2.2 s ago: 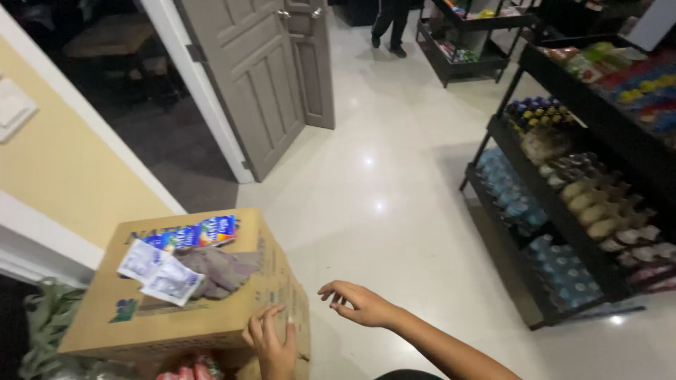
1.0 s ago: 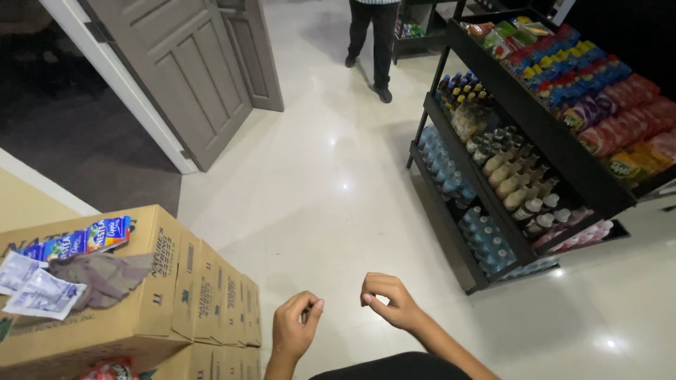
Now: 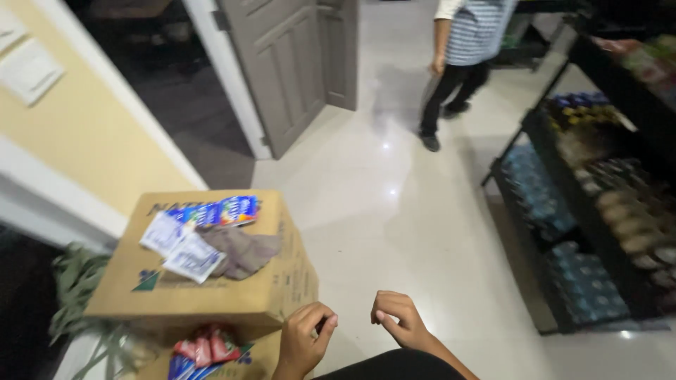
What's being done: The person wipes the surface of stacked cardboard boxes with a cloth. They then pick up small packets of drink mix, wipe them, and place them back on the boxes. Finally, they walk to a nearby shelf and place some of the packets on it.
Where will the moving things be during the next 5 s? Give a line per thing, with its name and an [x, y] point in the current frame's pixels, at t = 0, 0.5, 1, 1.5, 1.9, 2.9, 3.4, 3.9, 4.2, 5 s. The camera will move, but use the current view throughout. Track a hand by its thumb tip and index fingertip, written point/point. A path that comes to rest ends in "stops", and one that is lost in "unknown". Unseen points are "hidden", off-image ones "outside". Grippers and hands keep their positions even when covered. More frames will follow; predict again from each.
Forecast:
strip of blue Nestea drink mix packets: [190, 224] [190, 224] [190, 224] [190, 224] [192, 224] [212, 218] [220, 205] [239, 215] [238, 225] [193, 255]
grey-purple cloth: [243, 251] [243, 251] [243, 251] [243, 251] [235, 255] [260, 246] [273, 225] [279, 234] [277, 241] [184, 228]
left hand: [336, 315]/[328, 322] [291, 295]/[288, 302] [279, 250]/[277, 254] [236, 228]/[233, 232] [210, 240]/[185, 243] [212, 242]/[203, 231] [224, 214]/[199, 215] [249, 237]/[234, 234] [234, 250]/[215, 259] [226, 300]/[194, 310]
right hand: [375, 310]/[380, 322] [312, 280]/[318, 288] [303, 224]/[309, 233] [244, 233]/[243, 232] [250, 268]/[222, 249] [247, 241]/[233, 223] [256, 219]/[242, 205] [263, 232]/[242, 222] [278, 241]/[260, 238] [194, 225]/[163, 225]

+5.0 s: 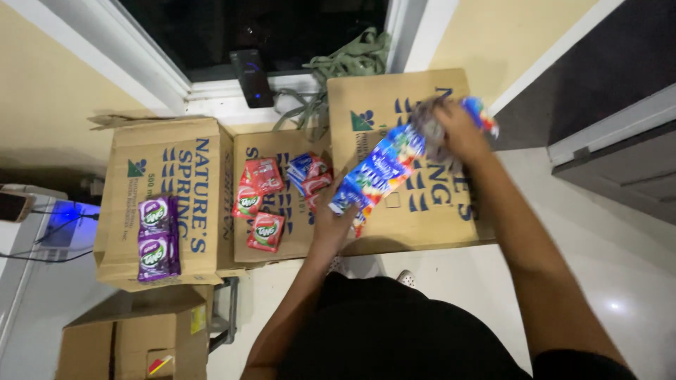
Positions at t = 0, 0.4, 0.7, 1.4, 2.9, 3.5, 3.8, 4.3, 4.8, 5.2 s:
strip of blue Nestea drink mix packets: [399, 153] [402, 155] [400, 168] [398, 170] [414, 186] [413, 188] [429, 173] [410, 189] [427, 190] [423, 193]
grey-purple cloth: [431, 129] [351, 166] [374, 160] [345, 187] [440, 171] [483, 146] [424, 197] [529, 196] [477, 158] [478, 163]
left hand: [354, 207]/[342, 178] [335, 218]/[322, 201] [336, 223]/[326, 210] [335, 218]/[324, 207] [393, 209]/[394, 188] [391, 208]/[396, 188] [401, 203]/[401, 182] [457, 200]/[461, 165] [429, 220]/[425, 187] [426, 224]/[420, 191]
right hand: [437, 138]/[431, 108] [367, 194]/[358, 170] [382, 175]/[376, 166] [342, 201]/[346, 193] [438, 185]/[431, 162] [470, 165]/[477, 135] [409, 227]/[413, 195] [529, 195]/[536, 181] [462, 180]/[461, 149] [467, 180]/[471, 144]

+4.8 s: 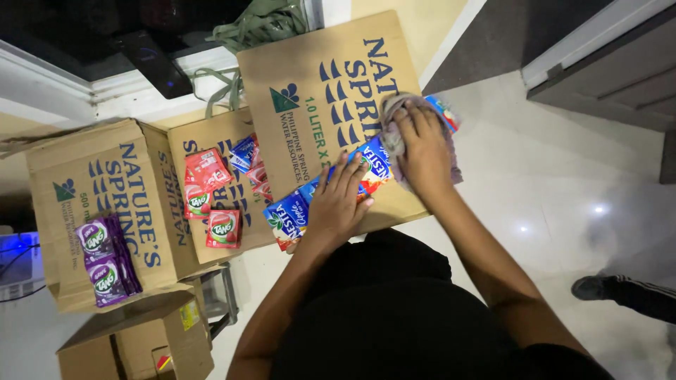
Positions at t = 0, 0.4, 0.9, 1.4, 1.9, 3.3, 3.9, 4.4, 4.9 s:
strip of blue Nestea drink mix packets: [364, 169] [361, 172] [357, 181] [348, 188] [340, 188] [348, 192] [354, 197] [334, 180] [328, 198]
grey-purple cloth: [410, 127] [416, 130] [398, 209] [413, 180] [408, 136] [342, 118] [356, 113] stops
left hand: [372, 200]/[363, 165] [370, 206]/[360, 170] [391, 157]/[381, 137] [380, 194]/[372, 171] [370, 190]/[361, 168] [370, 199]/[358, 173] [355, 215]/[344, 186] [286, 217]/[279, 207] [306, 224]/[311, 215]
right hand: [402, 151]/[395, 116] [410, 148]/[407, 107] [395, 208]/[398, 175] [412, 183]/[419, 148] [393, 156]/[387, 120] [356, 148]/[331, 117] [389, 192]/[380, 163] [385, 174]/[387, 169] [401, 204]/[389, 181]

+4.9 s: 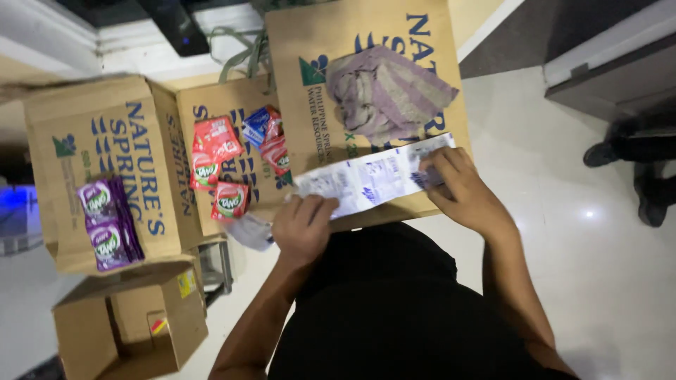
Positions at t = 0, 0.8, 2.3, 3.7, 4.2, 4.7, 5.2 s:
strip of blue Nestea drink mix packets: [354, 184] [379, 176] [385, 168] [387, 168] [399, 166] [406, 166] [386, 174]
grey-purple cloth: [387, 95] [381, 92] [407, 151] [384, 155] [364, 153] [366, 144] [416, 134]
left hand: [329, 209]/[336, 200] [364, 203]/[370, 186] [371, 183]/[375, 166] [366, 180]/[364, 154] [357, 166]/[347, 147] [349, 165]/[348, 149] [357, 163]/[354, 148]
right hand: [429, 197]/[420, 171] [355, 129]/[362, 89] [384, 170]/[411, 150] [372, 176]/[397, 147] [352, 196]/[354, 170] [362, 174]/[360, 149] [409, 151]/[403, 137]

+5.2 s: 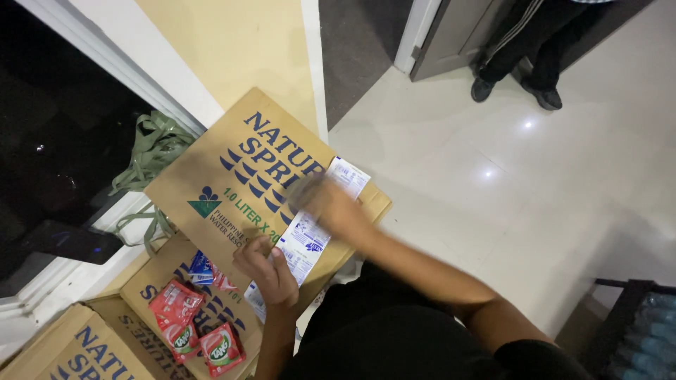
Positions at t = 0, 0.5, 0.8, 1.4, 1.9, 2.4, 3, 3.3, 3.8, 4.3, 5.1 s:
strip of blue Nestea drink mix packets: [304, 239] [302, 238] [309, 224] [289, 255] [302, 224] [309, 221] [295, 228] [295, 227] [291, 228] [296, 216] [286, 223]
grey-purple cloth: [306, 193] [323, 172] [268, 242] [291, 212] [291, 259] [294, 253] [308, 194] [313, 186] [297, 202] [284, 228] [279, 240]
left hand: [276, 248]/[267, 238] [285, 243]/[275, 231] [256, 252]/[250, 246] [286, 299]/[266, 280] [296, 283]/[279, 259] [262, 293]/[250, 296] [298, 236]/[274, 221] [289, 252]/[267, 246] [282, 254]/[276, 251] [280, 257]/[263, 251] [263, 286]/[246, 283]
right hand: [308, 210]/[296, 204] [329, 190]/[320, 173] [281, 262]/[266, 242] [298, 219]/[281, 199] [299, 264]/[281, 235] [301, 260]/[281, 232] [312, 198]/[300, 171] [325, 204]/[306, 186] [307, 210]/[291, 202] [308, 254]/[286, 228] [294, 261]/[270, 240]

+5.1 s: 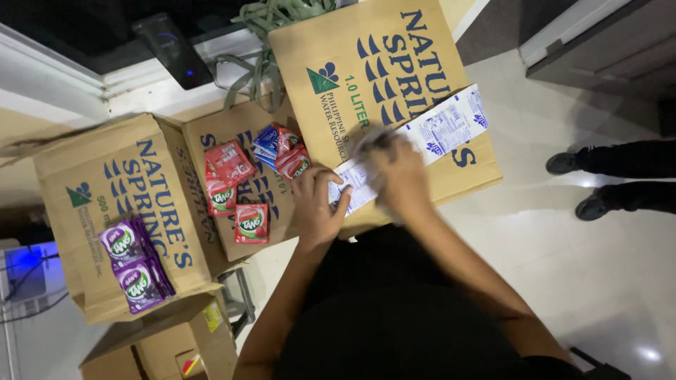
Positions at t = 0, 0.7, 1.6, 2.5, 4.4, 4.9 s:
strip of blue Nestea drink mix packets: [407, 142] [412, 145] [403, 157] [393, 157] [428, 137] [417, 143]
grey-purple cloth: [378, 156] [377, 156] [349, 202] [333, 190] [348, 204] [348, 204]
left hand: [349, 191]/[338, 179] [353, 189]/[342, 183] [320, 201]/[320, 184] [312, 198]/[312, 171] [322, 195]/[339, 161] [319, 197]/[340, 162]
right hand: [380, 184]/[371, 152] [370, 186]/[376, 156] [341, 195]/[366, 168] [330, 188]/[356, 171] [282, 369]/[319, 200] unknown

